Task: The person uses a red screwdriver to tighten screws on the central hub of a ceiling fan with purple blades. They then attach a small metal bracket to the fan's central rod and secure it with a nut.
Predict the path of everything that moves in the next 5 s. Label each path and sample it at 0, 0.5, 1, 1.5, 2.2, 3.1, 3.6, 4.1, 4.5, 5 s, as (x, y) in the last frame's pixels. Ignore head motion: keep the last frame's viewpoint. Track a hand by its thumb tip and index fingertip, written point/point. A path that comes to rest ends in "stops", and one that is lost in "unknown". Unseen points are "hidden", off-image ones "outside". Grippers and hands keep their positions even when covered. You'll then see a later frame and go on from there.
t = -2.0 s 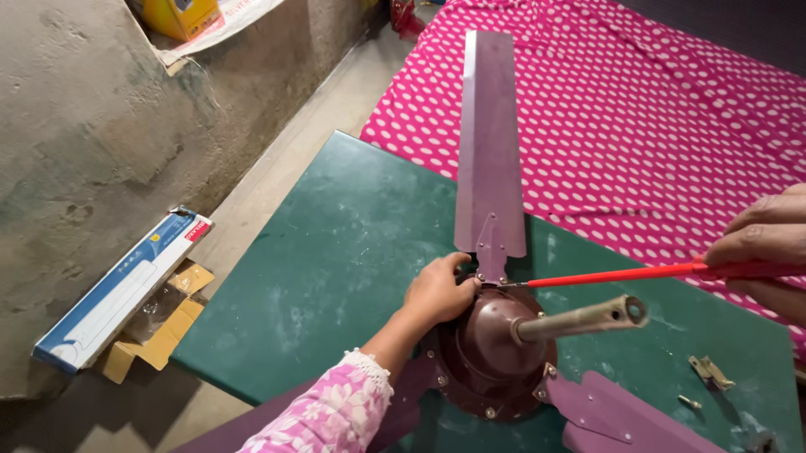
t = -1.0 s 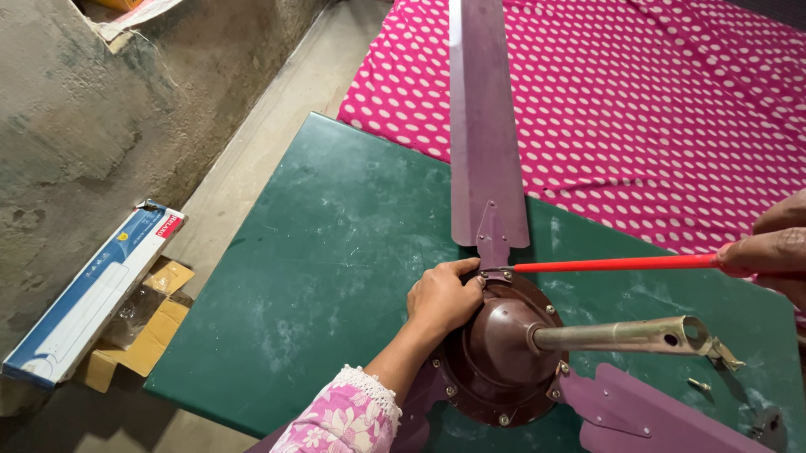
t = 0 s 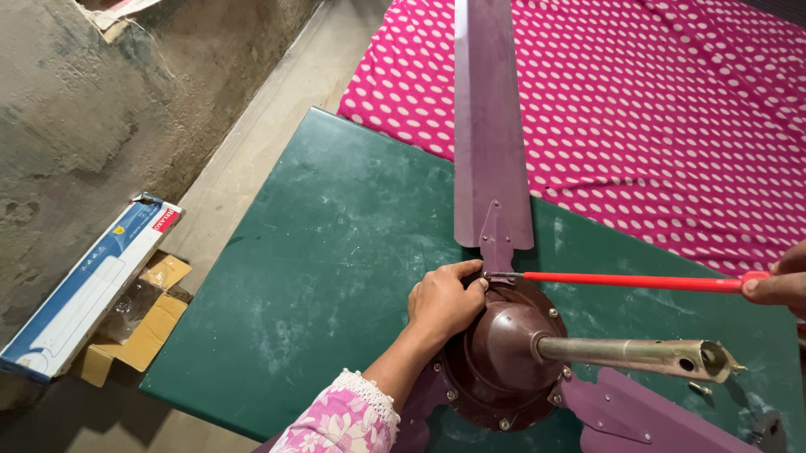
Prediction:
red screwdriver: (693, 283) (693, 280) (593, 238) (595, 229) (644, 252) (768, 388) outside outside (755, 371) (772, 427)
ceiling fan with purple blades: (506, 354) (505, 351) (503, 348) (496, 349) (492, 346) (492, 346) (483, 317) (482, 314) (505, 354) (507, 346)
left hand: (484, 280)/(477, 261) (483, 279)/(477, 260) (481, 280)/(475, 260) (477, 279)/(472, 262) (473, 278)/(468, 262) (500, 357)/(448, 289) (483, 358)/(421, 278) (476, 361)/(414, 287) (540, 311)/(471, 225) (543, 333)/(497, 253)
right hand: (740, 283)/(764, 278) (741, 306)/(733, 284) (690, 229)/(654, 235) (656, 230)/(634, 227) (676, 256)/(656, 233) outside outside outside outside outside

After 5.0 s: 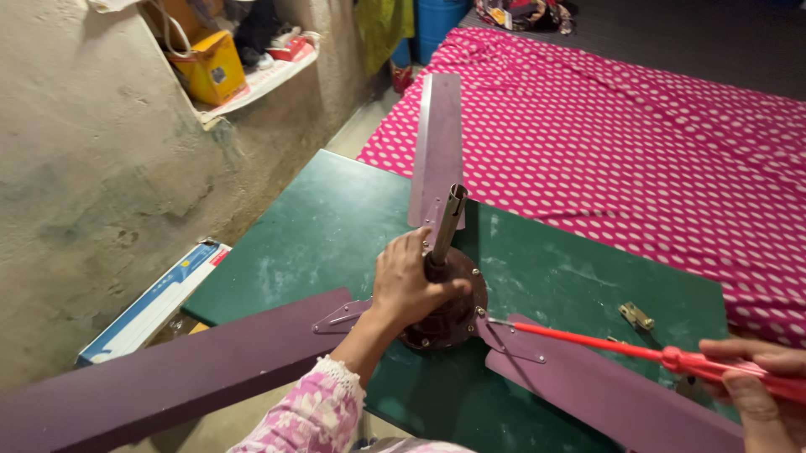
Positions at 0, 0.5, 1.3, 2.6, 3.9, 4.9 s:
red screwdriver: (655, 355) (641, 338) (627, 329) (604, 311) (589, 285) (562, 251)
left hand: (466, 287)/(427, 226) (453, 326)/(414, 253) stops
right hand: (737, 355)/(734, 346) (714, 346)/(733, 327) (698, 338)/(714, 316) (665, 314)/(672, 290) (640, 275)/(641, 257) (515, 286)/(509, 270)

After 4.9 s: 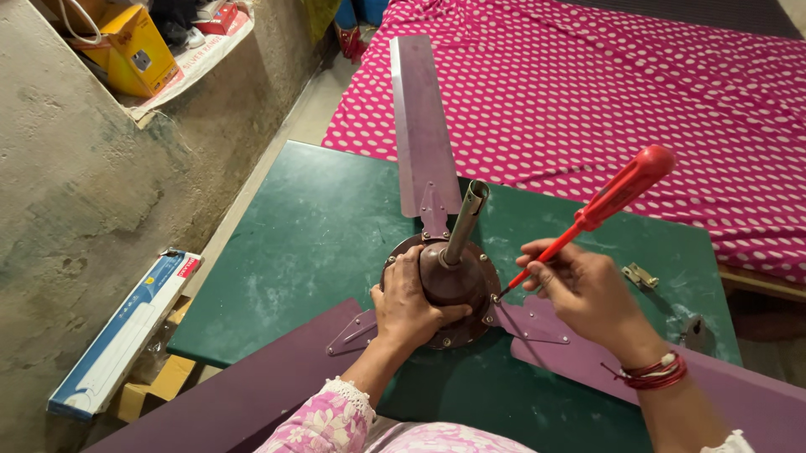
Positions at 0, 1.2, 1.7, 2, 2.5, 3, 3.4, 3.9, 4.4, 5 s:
red screwdriver: (582, 224) (619, 228) (646, 236) (666, 246) (663, 242) (652, 247) (637, 249) (642, 234) (623, 221) (614, 220)
right hand: (537, 266)/(527, 250) (524, 276)/(527, 274) (526, 287)/(525, 279) (537, 285)/(539, 277) (529, 284)/(535, 280) (522, 290)/(522, 284) (512, 288)/(516, 289) (531, 269)/(534, 263) (568, 248)/(561, 242) (559, 251)/(556, 245)

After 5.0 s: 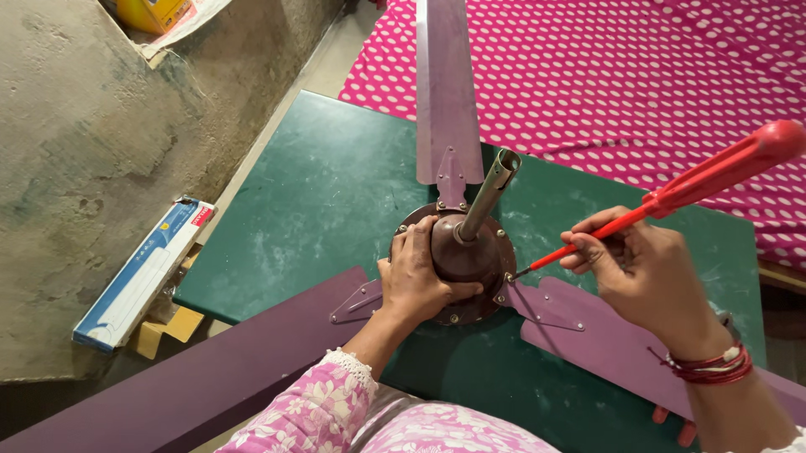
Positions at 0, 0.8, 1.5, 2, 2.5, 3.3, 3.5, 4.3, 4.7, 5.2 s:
red screwdriver: (650, 208) (696, 244) (675, 282) (668, 283) (656, 263) (660, 270) stops
right hand: (582, 238)/(579, 231) (611, 251)/(621, 248) (591, 281)/(603, 275) (590, 286)/(597, 280) (573, 290)/(570, 279) (575, 291)/(572, 280) (574, 293)/(569, 281) (577, 293)/(571, 279) (565, 293)/(559, 279) (563, 283)/(572, 275)

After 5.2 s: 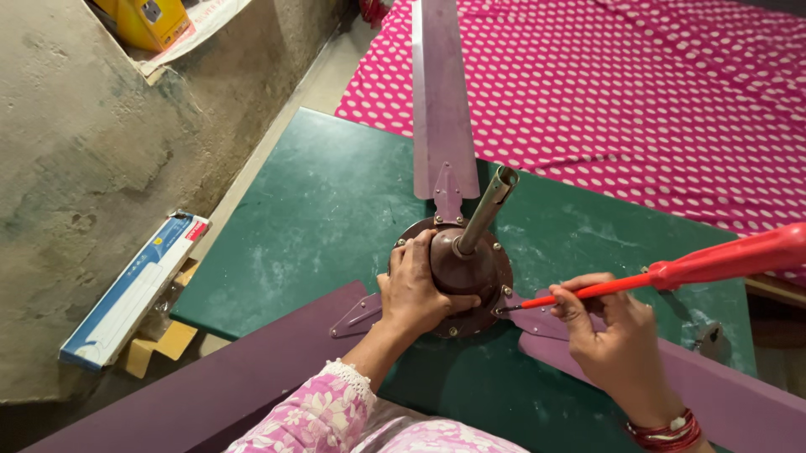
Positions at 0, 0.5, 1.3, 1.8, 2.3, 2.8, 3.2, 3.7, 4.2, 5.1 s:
red screwdriver: (654, 277) (699, 319) (689, 358) (706, 375) (649, 282) (623, 280) (622, 288) (570, 245) (564, 268) hidden
ceiling fan with purple blades: (458, 272) (454, 274) (451, 276) (452, 280) (451, 284) (449, 279) (451, 282) (451, 274) (456, 278) (466, 295)
left hand: (475, 307)/(430, 230) (461, 294)/(414, 225) (390, 357)/(373, 299) (391, 363)/(378, 306) (400, 358)/(368, 279) (365, 371)/(364, 287) (366, 371)/(365, 284) (434, 354)/(399, 265) (402, 288)/(380, 243) (433, 199)/(436, 196)
right hand: (558, 293)/(566, 285) (627, 309)/(629, 299) (600, 349)/(597, 340) (632, 358)/(628, 349) (643, 328)/(635, 319) (632, 323)/(629, 323) (628, 330)/(629, 325) (581, 260)/(580, 249) (563, 266)/(563, 255) (491, 205)/(491, 200)

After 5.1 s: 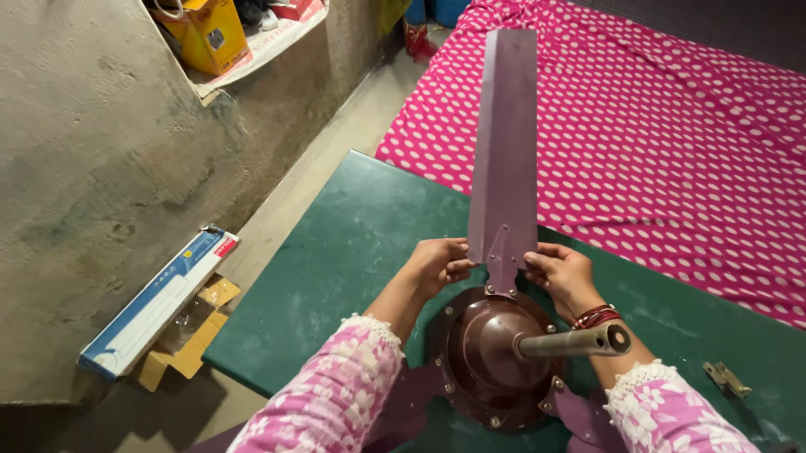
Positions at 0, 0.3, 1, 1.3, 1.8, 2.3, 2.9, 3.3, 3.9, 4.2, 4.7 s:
ceiling fan with purple blades: (497, 355) (499, 345) (493, 356) (498, 366) (501, 356) (501, 379) (503, 373) (491, 385) (502, 364) (504, 366) (506, 375)
left hand: (468, 241)/(471, 236) (469, 246)/(468, 235) (453, 280)/(449, 297) (482, 284)/(493, 308) (484, 277)/(493, 293) (466, 220)/(452, 229) (407, 424)/(424, 312) (378, 432)/(398, 305) (401, 447)/(419, 347) (404, 446)/(418, 346) (476, 362)/(476, 307)
right hand: (530, 254)/(530, 247) (538, 245)/(540, 239) (644, 295)/(563, 326) (697, 312)/(583, 337) (721, 293)/(590, 316) (736, 305)/(603, 333) (702, 294)/(582, 310) (684, 287)/(573, 313) (661, 282)/(569, 299) (647, 284)/(558, 297) (614, 307)/(537, 293)

